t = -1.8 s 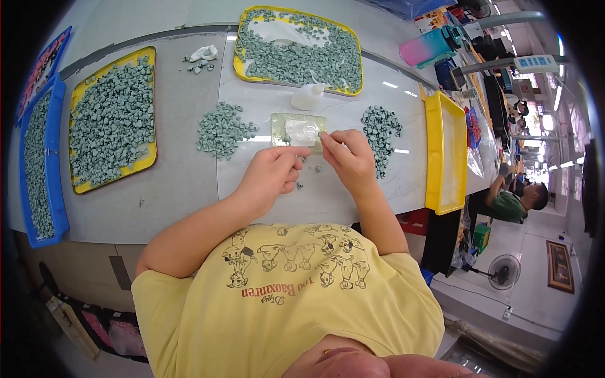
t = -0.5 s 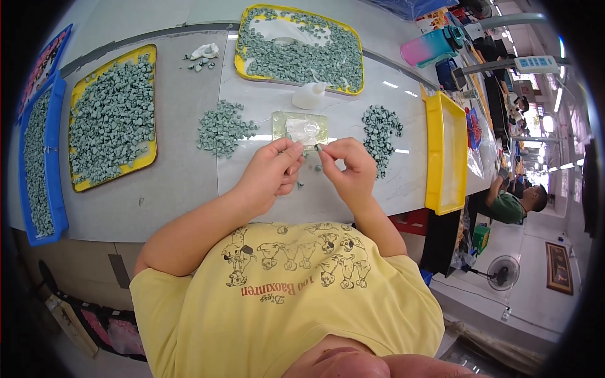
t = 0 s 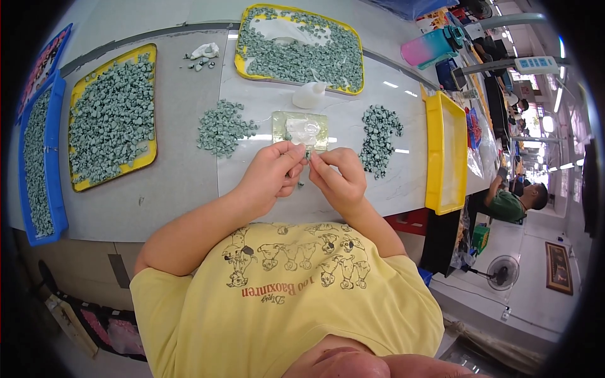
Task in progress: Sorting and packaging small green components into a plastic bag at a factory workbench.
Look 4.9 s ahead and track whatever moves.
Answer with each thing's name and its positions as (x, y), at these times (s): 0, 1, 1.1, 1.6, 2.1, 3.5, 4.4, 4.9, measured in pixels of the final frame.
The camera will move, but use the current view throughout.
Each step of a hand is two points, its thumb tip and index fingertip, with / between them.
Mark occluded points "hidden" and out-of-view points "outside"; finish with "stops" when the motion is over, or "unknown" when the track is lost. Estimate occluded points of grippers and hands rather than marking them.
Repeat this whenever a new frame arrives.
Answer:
small green component: hidden hidden hidden hidden hidden (318, 162) (330, 128) (335, 129)
left hand: (302, 146)/(301, 161) (310, 164)/(304, 184) (313, 171)/(306, 190) (318, 175)/(299, 199) (294, 144)/(302, 145) (312, 157)/(315, 170) (310, 160)/(320, 158) (315, 152)/(321, 155)
right hand: (315, 163)/(314, 158) (314, 162)/(296, 143) (311, 163)/(292, 141) (311, 168)/(293, 153) (371, 158)/(364, 148) (326, 168)/(323, 157) (337, 144)/(336, 130) (340, 140)/(341, 129)

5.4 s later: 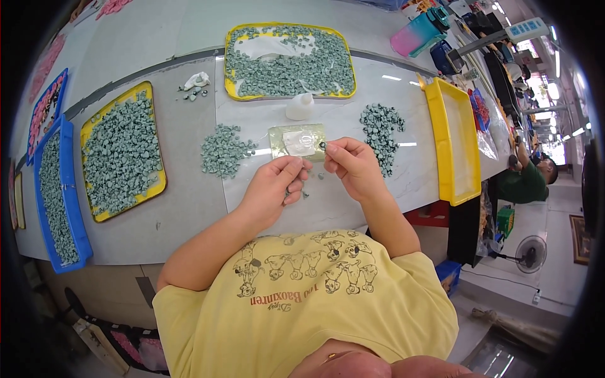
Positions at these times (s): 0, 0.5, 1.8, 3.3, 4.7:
small green component: (322, 146) (317, 159) hidden hidden hidden
small green component: hidden hidden (306, 169) (327, 164) (324, 170)
left hand: (297, 160)/(306, 168) (297, 156)/(301, 167) (300, 166)/(298, 178) (323, 169)/(331, 172) (319, 172)/(322, 173)
right hand: (331, 147)/(328, 149) (322, 165)/(322, 157) (312, 180)/(310, 173) (343, 173)/(336, 164) (329, 172)/(322, 164)

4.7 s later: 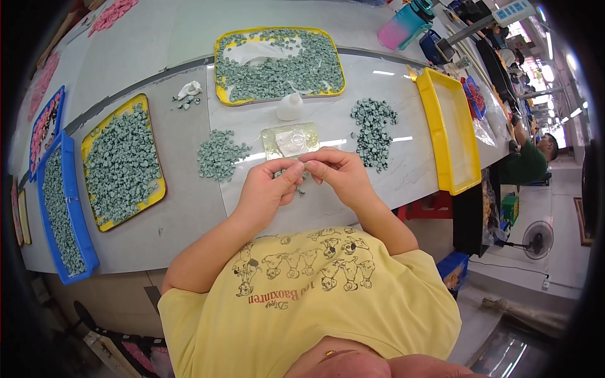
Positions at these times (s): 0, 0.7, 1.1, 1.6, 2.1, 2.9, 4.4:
small green component: (303, 164) (305, 167) (305, 168) (305, 168) (301, 169) (299, 138) (278, 167)
left hand: (297, 166)/(303, 168) (299, 169)/(303, 173) (299, 170)/(302, 174) (298, 169)/(302, 173) (295, 168)/(300, 172) (285, 166)/(292, 164) (265, 158)/(262, 183)
right hand: (309, 166)/(302, 159) (308, 168)/(300, 159) (308, 170)/(300, 159) (307, 171)/(301, 161) (305, 174)/(308, 166) (313, 150)/(306, 140) (285, 174)/(283, 167)

